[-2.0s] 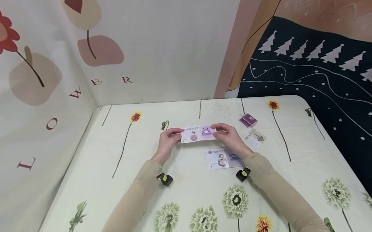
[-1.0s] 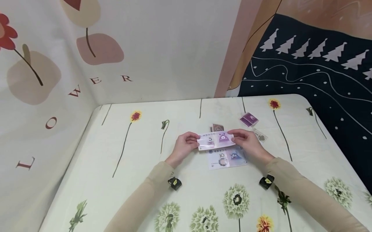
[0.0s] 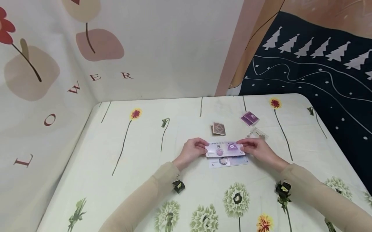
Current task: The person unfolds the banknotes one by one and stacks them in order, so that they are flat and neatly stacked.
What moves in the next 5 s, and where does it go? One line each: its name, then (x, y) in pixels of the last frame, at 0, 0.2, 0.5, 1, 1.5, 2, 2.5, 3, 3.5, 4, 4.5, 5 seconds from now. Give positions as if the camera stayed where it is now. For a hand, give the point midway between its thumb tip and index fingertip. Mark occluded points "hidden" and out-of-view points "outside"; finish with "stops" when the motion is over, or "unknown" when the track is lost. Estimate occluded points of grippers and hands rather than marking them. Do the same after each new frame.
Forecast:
light purple 5 banknote: (225, 150) (226, 151) (227, 153) (228, 154) (229, 154) (230, 156) (236, 158) stops
left hand: (202, 150) (204, 152) (205, 153) (206, 155) (206, 156) (208, 155) (204, 152) (198, 147) (194, 145) (199, 143) (208, 140) (216, 137)
right hand: (235, 146) (236, 148) (238, 150) (238, 152) (238, 153) (239, 153) (237, 147) (230, 137) (226, 130) (238, 126) (252, 126) (255, 133)

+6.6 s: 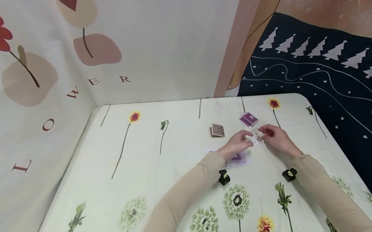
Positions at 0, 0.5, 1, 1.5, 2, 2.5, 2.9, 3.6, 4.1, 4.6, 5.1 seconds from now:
pale green 1 banknote: (256, 136) (257, 136) (254, 135) (248, 131) (242, 130) (224, 133) (219, 137) stops
left hand: (249, 140) (250, 137) (253, 136) (242, 133) (232, 130) (218, 130) (215, 133) (206, 135) (203, 136) (202, 138) (200, 138)
right hand: (257, 133) (255, 134) (252, 133) (248, 127) (240, 126) (227, 128) (220, 131) (223, 134) (226, 135) (228, 135) (229, 135)

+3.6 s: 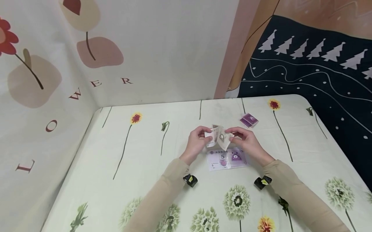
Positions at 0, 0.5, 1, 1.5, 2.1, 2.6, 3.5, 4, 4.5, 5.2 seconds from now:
pale green 1 banknote: (219, 139) (218, 139) (221, 140) (221, 139) (220, 143) (225, 148) (229, 158) stops
left hand: (207, 135) (203, 136) (203, 138) (201, 139) (199, 141) (204, 147) (209, 158) (209, 158) (208, 157) (210, 148)
right hand: (223, 134) (226, 135) (229, 135) (230, 135) (229, 139) (234, 145) (237, 154) (236, 154) (237, 155) (236, 150)

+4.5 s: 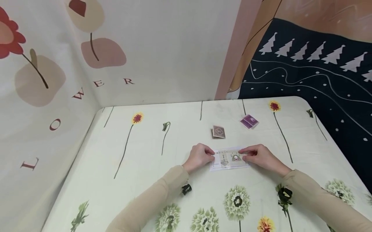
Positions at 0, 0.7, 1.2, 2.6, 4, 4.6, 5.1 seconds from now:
dark purple banknote: (249, 122) (249, 122) (249, 122) (245, 125) (244, 128) (242, 132) (241, 135)
left hand: (209, 157) (211, 148) (217, 139) (234, 134) (235, 128) (235, 131) (229, 133)
right hand: (237, 156) (236, 151) (248, 129) (244, 122) (242, 127) (240, 131) (243, 129)

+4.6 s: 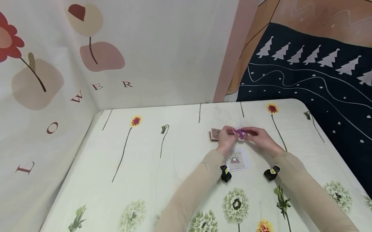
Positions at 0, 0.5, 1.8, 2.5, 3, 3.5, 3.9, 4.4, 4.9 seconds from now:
dark purple banknote: (241, 134) (239, 137) (232, 143) (227, 141) (226, 142) (227, 143) (226, 150) (227, 158) (227, 158)
left hand: (233, 133) (227, 135) (215, 139) (206, 139) (204, 140) (205, 143) (205, 149) (207, 157) (209, 158)
right hand: (239, 133) (241, 131) (231, 135) (232, 136) (234, 138) (236, 138) (237, 145) (237, 152) (235, 154)

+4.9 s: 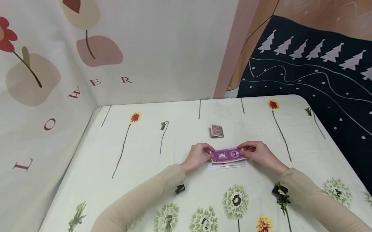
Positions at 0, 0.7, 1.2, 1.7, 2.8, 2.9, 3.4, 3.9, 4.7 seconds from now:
left hand: (209, 155) (207, 155) (207, 150) (203, 136) (200, 133) (201, 133) (201, 133) (207, 131) (207, 129)
right hand: (235, 151) (234, 153) (234, 146) (230, 141) (216, 133) (216, 134) (216, 134) (215, 133) (216, 131)

